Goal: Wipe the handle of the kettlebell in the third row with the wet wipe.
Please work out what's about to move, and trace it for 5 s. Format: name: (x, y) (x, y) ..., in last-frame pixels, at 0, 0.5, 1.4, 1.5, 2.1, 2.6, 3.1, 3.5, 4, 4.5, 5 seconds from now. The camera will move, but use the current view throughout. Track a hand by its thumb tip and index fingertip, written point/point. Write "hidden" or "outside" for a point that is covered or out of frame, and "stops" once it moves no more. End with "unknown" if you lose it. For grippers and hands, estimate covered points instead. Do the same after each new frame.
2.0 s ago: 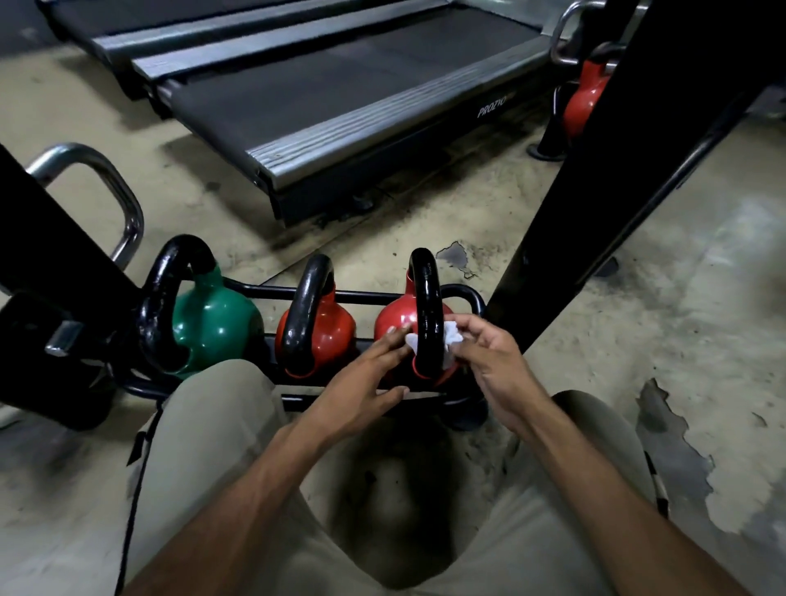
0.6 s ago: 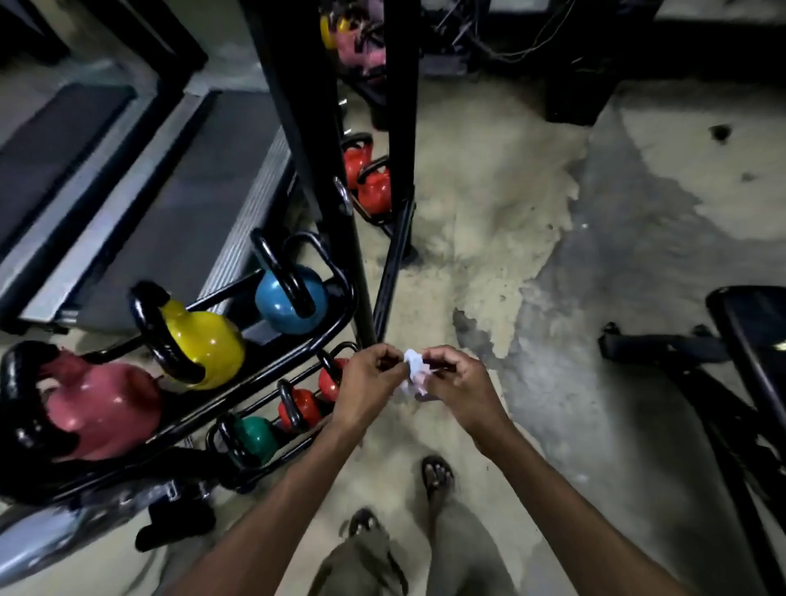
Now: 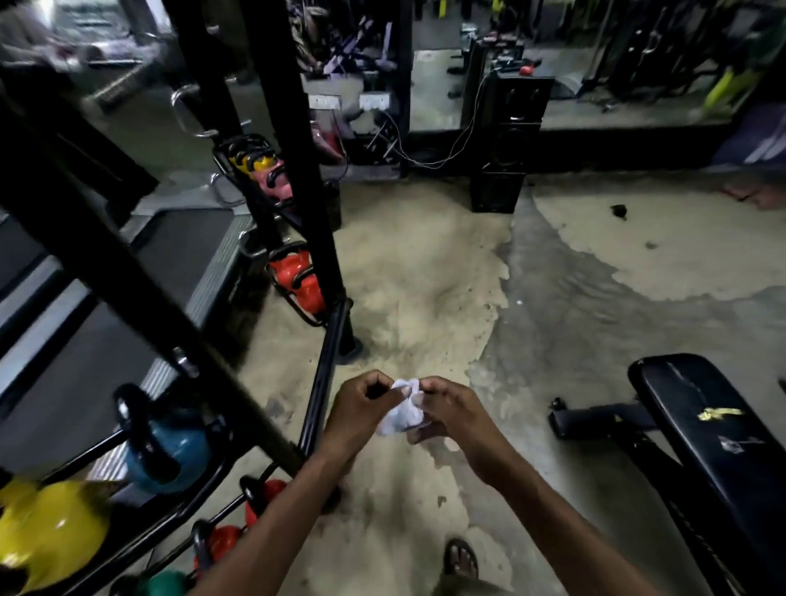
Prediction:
white wet wipe: (402, 407) (466, 287) (380, 146) (367, 138) (282, 137) (274, 177) (267, 173) (270, 171) stops
left hand: (408, 386)/(393, 400) (467, 278)/(464, 282) (373, 160)/(374, 160) (364, 156)/(363, 155) (315, 157)/(290, 155) (302, 165)/(272, 156) (303, 166)/(277, 163) (306, 168)/(276, 160) (302, 161)/(300, 173) stops
right hand: (412, 392)/(406, 399) (473, 271)/(469, 279) (384, 143)/(382, 142) (371, 136)/(368, 135) (285, 134)/(279, 136) (267, 175)/(268, 176) (265, 175)/(268, 172) (269, 172)/(270, 168) (266, 173)/(266, 176) (270, 173)/(272, 174) (282, 168)/(279, 171)

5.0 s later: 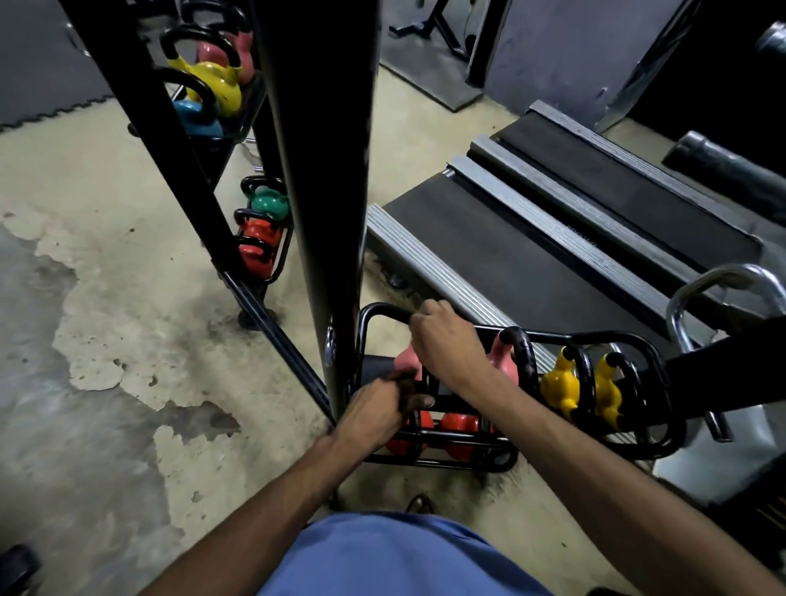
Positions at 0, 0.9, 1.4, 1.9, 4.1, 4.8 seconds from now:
white wet wipe: (425, 331) (412, 334) (419, 323) (415, 338) (427, 366) (437, 370)
left hand: (430, 397)/(418, 391) (426, 394)/(411, 401) (434, 395)/(427, 387) (429, 394)/(406, 402) (420, 408)/(421, 391) (404, 404)/(421, 391)
right hand: (415, 335)/(416, 330) (434, 346)/(419, 339) (412, 366)/(419, 363) (435, 349)/(416, 343) (426, 388)/(423, 378) (444, 374)/(438, 366)

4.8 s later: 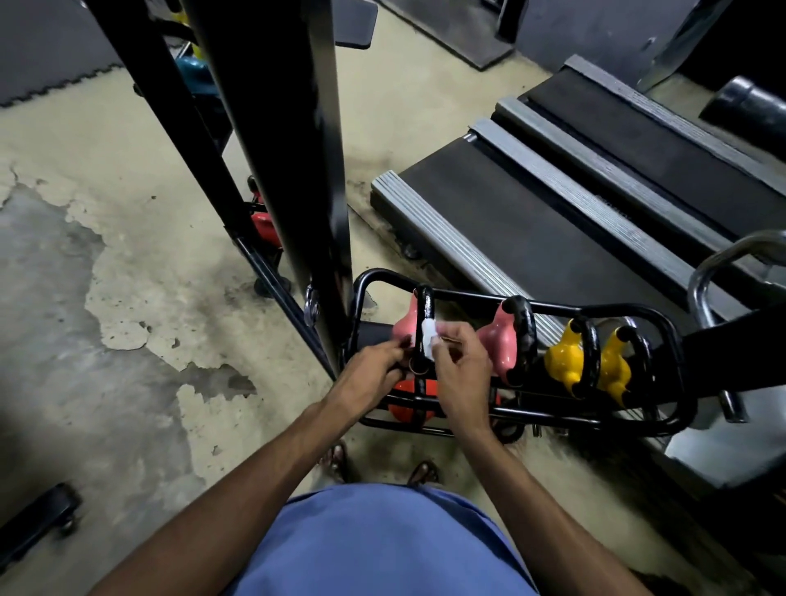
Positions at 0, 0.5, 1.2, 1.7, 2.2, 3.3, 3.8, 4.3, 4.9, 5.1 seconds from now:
white wet wipe: (430, 337) (406, 349) (426, 353) (413, 345) (409, 366) (423, 353) (417, 363) (408, 363) (421, 308) (437, 305)
left hand: (398, 370)/(416, 358) (408, 363)/(411, 357) (399, 371)/(415, 363) (396, 366)/(412, 353) (404, 366)/(414, 361) (405, 371)/(413, 362) (405, 369)/(414, 360) (404, 363)/(411, 356) (401, 372)/(409, 368) (420, 372)/(418, 331)
right hand: (437, 341)/(431, 332) (409, 354)/(414, 350) (436, 362)/(422, 342) (422, 357)/(422, 349) (423, 369)/(419, 363) (436, 359)/(413, 340) (428, 369)/(425, 365) (419, 369)/(416, 355) (430, 306)/(411, 309) (438, 305)/(432, 304)

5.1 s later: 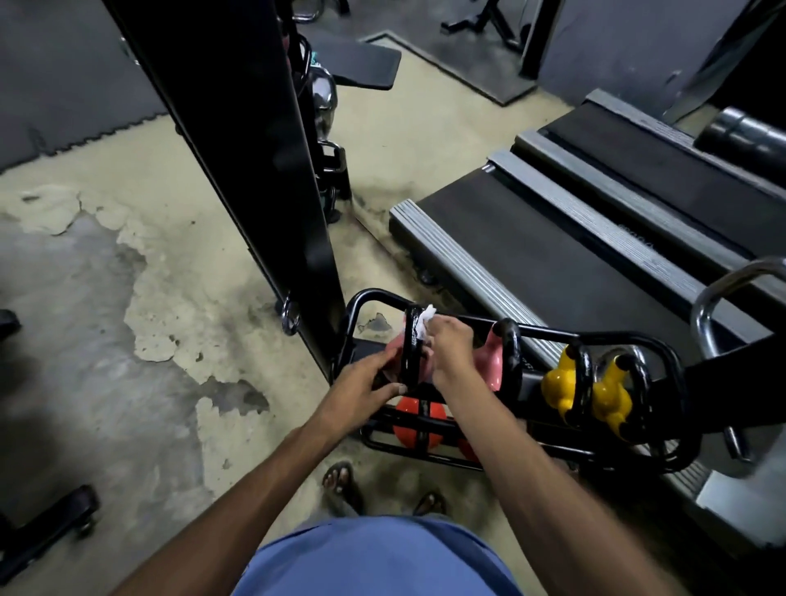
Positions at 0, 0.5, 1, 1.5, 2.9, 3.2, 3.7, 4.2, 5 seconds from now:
white wet wipe: (424, 323) (418, 334) (505, 314) hidden (515, 338) (492, 338) (498, 327) (501, 350) (505, 363)
left hand: (404, 388)/(405, 348) (404, 393)/(417, 359) (469, 383)/(475, 350) (521, 390)/(509, 377) (515, 388)/(501, 383) (513, 391)/(496, 391) (504, 390)/(496, 378) (505, 407)/(503, 391) (508, 408)/(508, 393)
right hand: (425, 324)/(419, 322) (424, 340)/(422, 337) (511, 318)/(506, 310) (494, 320)/(491, 316) (520, 334)/(516, 336) (515, 342)/(495, 342) (495, 363)/(488, 352) (516, 350)/(504, 351) (509, 380)/(506, 361)

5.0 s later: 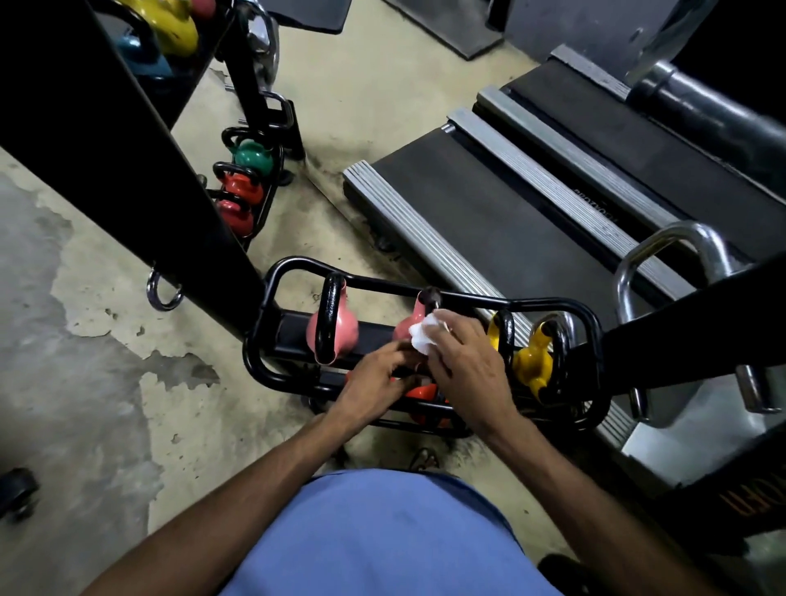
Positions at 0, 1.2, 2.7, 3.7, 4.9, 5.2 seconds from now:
white wet wipe: (425, 333) (426, 341) (427, 357) (422, 370) (434, 374) (428, 362)
left hand: (427, 378)/(429, 363) (420, 382)/(424, 352) (399, 375)/(419, 356) (398, 373)/(415, 352) (408, 376)/(418, 348) (407, 376)/(418, 353)
right hand: (428, 351)/(426, 331) (429, 357)/(428, 345) (442, 362)/(438, 362) (431, 372)/(429, 366) (441, 375)/(440, 366) (437, 357)/(419, 346)

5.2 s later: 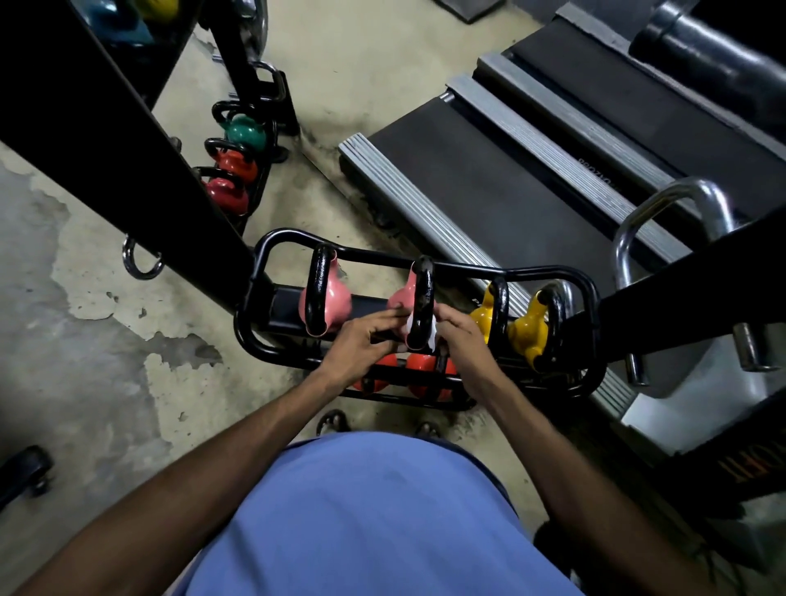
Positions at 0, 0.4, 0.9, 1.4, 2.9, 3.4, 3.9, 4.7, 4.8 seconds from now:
white wet wipe: (420, 332) (418, 324) (425, 332) (394, 339) (422, 248) (419, 269) (441, 321) (486, 273) (480, 286)
left hand: (400, 347)/(411, 323) (403, 348)/(409, 319) (401, 347)/(408, 317) (398, 345)/(409, 315) (417, 347)/(433, 297) (410, 340)/(434, 296) (420, 342)/(431, 294) (502, 346)/(497, 328) (506, 344)/(501, 331)
right hand: (430, 327)/(411, 316) (430, 322)/(408, 323) (429, 344)/(431, 340) (408, 332)/(410, 315) (426, 247)/(435, 263) (424, 264)/(429, 274) (441, 327)/(429, 326) (492, 274)/(499, 274) (487, 279)/(488, 272)

